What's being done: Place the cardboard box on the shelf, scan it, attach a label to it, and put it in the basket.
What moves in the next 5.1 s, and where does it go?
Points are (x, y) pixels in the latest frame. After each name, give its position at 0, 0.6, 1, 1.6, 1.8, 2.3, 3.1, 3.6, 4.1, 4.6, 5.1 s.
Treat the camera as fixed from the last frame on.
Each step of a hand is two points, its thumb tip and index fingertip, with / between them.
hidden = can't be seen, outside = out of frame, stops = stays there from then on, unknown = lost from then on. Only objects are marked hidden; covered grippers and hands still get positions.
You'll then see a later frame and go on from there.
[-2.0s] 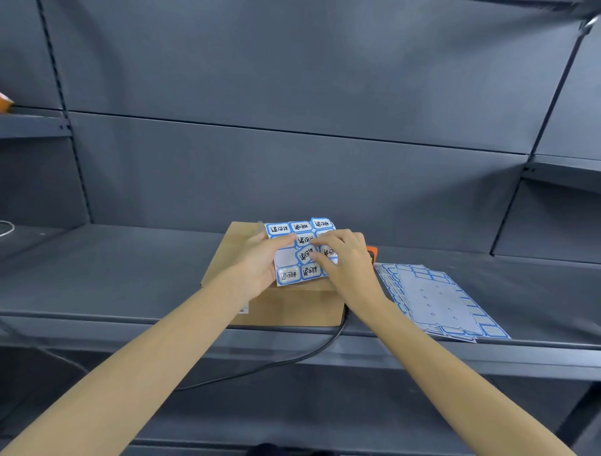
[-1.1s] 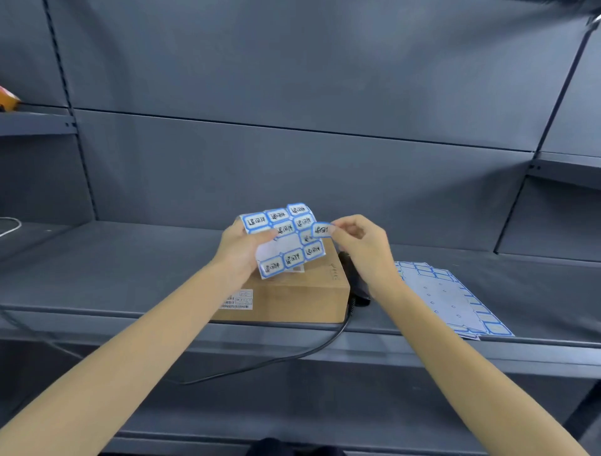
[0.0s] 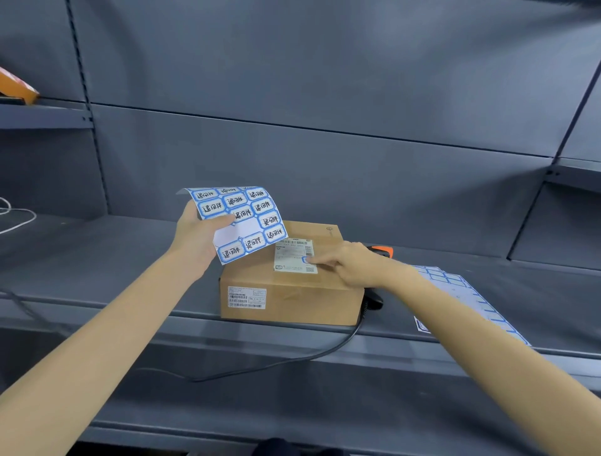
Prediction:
brown cardboard box: (291, 273) (291, 273) (291, 273) (297, 274) (298, 273) (321, 211) outside outside outside outside outside
sheet of blue-bordered labels: (240, 218) (304, 214) (422, 249) (438, 310) stops
small blue-bordered label: (307, 260) (310, 259) (313, 259) (313, 260) (314, 259) (337, 208) outside outside outside outside outside
small blue-bordered label: (231, 251) (282, 256) (415, 296) (446, 336) stops
left hand: (234, 219)/(222, 196) (296, 222)/(290, 194) (267, 232)/(232, 215) (263, 253)/(237, 262) (262, 254)/(243, 263) (274, 210)/(261, 208) (557, 407)/(553, 364) outside outside outside outside
right hand: (337, 260)/(304, 259) (334, 176)/(319, 190) (442, 234)/(434, 237) (449, 270)/(455, 270) (377, 241)/(375, 269) (370, 186)/(373, 196) outside outside outside outside outside

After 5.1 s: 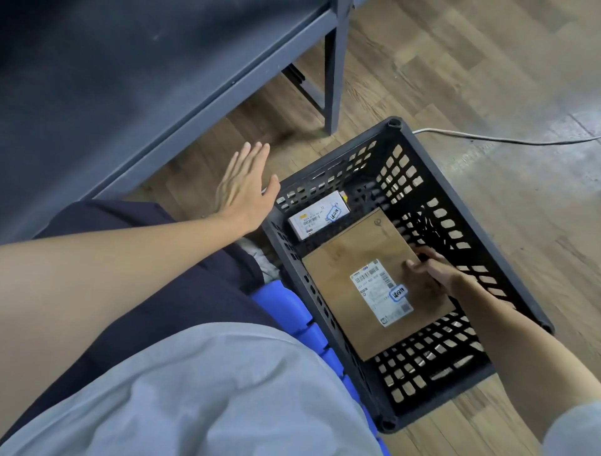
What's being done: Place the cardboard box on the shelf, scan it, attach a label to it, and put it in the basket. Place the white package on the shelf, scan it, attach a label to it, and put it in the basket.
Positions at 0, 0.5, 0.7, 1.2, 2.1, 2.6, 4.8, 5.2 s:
brown cardboard box: (376, 284) (356, 265) (353, 265) (352, 273) hidden hidden hidden hidden
small blue-bordered label: (398, 292) (379, 271) (378, 272) (374, 277) hidden hidden hidden hidden
left hand: (270, 170)/(263, 138) (268, 170)/(259, 137) (267, 170)/(258, 139) (263, 136)/(252, 99) outside outside unknown
right hand: (405, 267)/(407, 252) (387, 241)/(392, 239) (392, 246)/(395, 249) (354, 161)/(344, 173) outside outside unknown

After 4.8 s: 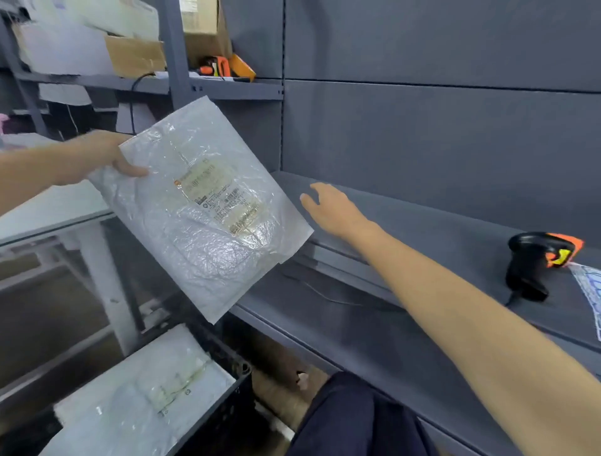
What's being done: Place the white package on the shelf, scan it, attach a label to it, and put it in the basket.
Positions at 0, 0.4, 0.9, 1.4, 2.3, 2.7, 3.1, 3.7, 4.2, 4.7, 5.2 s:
white padded package with yellowish label: (205, 207) (352, 153) (475, 144) (476, 128) (435, 159) (462, 154) (481, 149) (486, 147) (464, 199) (471, 214) (478, 220)
black and orange barcode scanner: (537, 261) (537, 261) (537, 261) (537, 261) (542, 252) (552, 201) (517, 183) (536, 171) (586, 225) (564, 239) (568, 243)
left hand: (148, 181)/(154, 158) (294, 126)/(308, 101) (403, 110)/(416, 79) (403, 157)/(387, 153) (391, 209)/(379, 196) (406, 207)/(397, 192) (425, 207)/(415, 189) (423, 208)/(414, 191) (390, 223)/(398, 214) (395, 236)/(391, 218) (400, 236)/(387, 217)
right hand: (303, 194)/(313, 183) (438, 149)/(449, 148) (514, 146)/(513, 162) (503, 147)/(500, 164) (509, 255)/(559, 262) (527, 208)/(522, 213) (481, 204)/(476, 214) (490, 201)/(485, 206) (535, 240)/(552, 249) (520, 262)/(551, 270) outside

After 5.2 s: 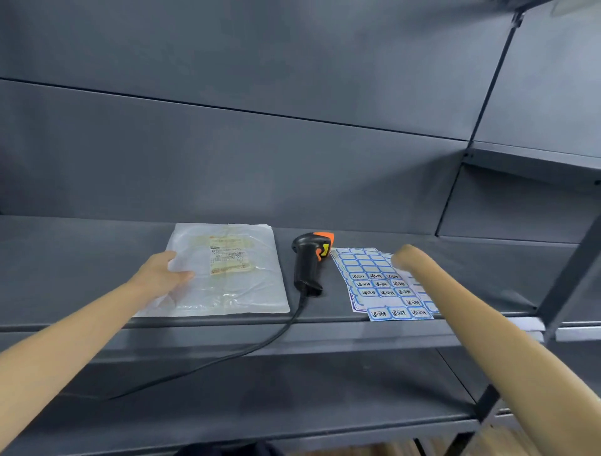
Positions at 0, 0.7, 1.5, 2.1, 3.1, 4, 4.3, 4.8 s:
sheet of blue-bordered labels: (379, 282) (379, 284) (388, 251) (245, 238) (229, 232) (166, 226) (141, 229) (137, 232)
small blue-bordered label: (379, 313) (372, 316) (371, 278) (224, 278) (222, 267) (246, 241) (242, 266) (239, 271)
left hand: (193, 271)/(175, 250) (191, 271)/(175, 251) (192, 250)/(165, 220) (238, 223)/(250, 221) (217, 226)/(227, 221) (149, 220)/(151, 209) (121, 226)/(124, 208) (119, 229)/(122, 211)
right hand: (401, 262)/(399, 270) (393, 295)/(412, 291) (391, 237)/(389, 232) (261, 222)/(256, 219) (227, 261)/(228, 254) (250, 240)/(254, 239) (243, 264)/(248, 262) (245, 267)/(239, 264)

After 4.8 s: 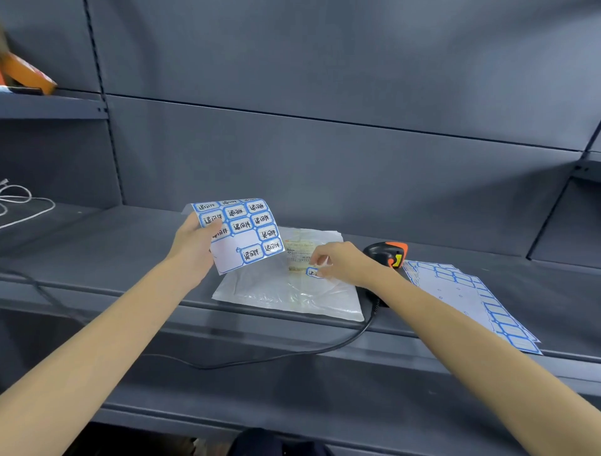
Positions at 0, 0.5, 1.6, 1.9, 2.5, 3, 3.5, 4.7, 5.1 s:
sheet of blue-bordered labels: (239, 228) (264, 226) (455, 298) (453, 304) stops
small blue-bordered label: (315, 273) (315, 273) (315, 273) (316, 273) (314, 260) (389, 253) (586, 356) outside outside
white padded package with yellowish label: (293, 275) (293, 275) (293, 275) (308, 272) (296, 261) (375, 248) (587, 339) outside outside
left hand: (221, 224)/(223, 209) (245, 219)/(248, 205) (269, 270)/(231, 258) (264, 275)/(236, 264) (247, 246)/(228, 241) (308, 238)/(308, 225) (460, 296)/(462, 275) outside outside
right hand: (320, 270)/(313, 266) (331, 232)/(321, 228) (475, 293)/(492, 293) (470, 290)/(479, 283) (424, 246)/(431, 235) (467, 245)/(474, 226) outside outside outside

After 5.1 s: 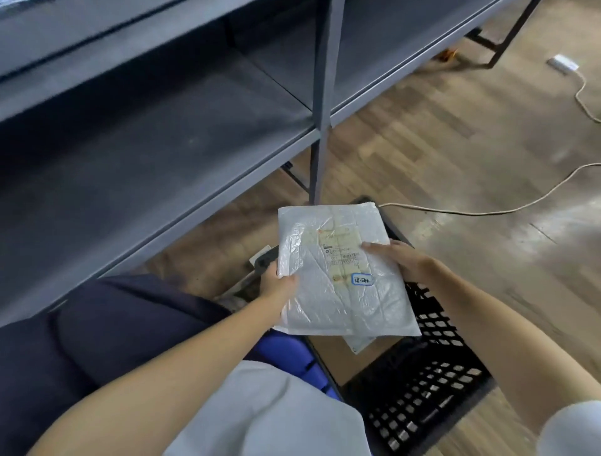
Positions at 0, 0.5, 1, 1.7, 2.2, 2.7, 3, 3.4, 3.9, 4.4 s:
small blue-bordered label: (362, 279) (397, 311) (358, 311) (355, 310) hidden hidden hidden hidden hidden hidden
white padded package with yellowish label: (343, 270) (378, 297) (333, 299) (309, 299) (309, 299) hidden hidden hidden hidden hidden
left hand: (296, 275)/(293, 263) (260, 234)/(254, 211) (252, 238)/(246, 215) (213, 204)/(204, 179) outside outside outside outside outside outside
right hand: (362, 247)/(354, 250) (379, 276)/(377, 272) (337, 284)/(362, 267) (327, 222)/(332, 218) (130, 199)/(129, 163) outside outside outside outside outside

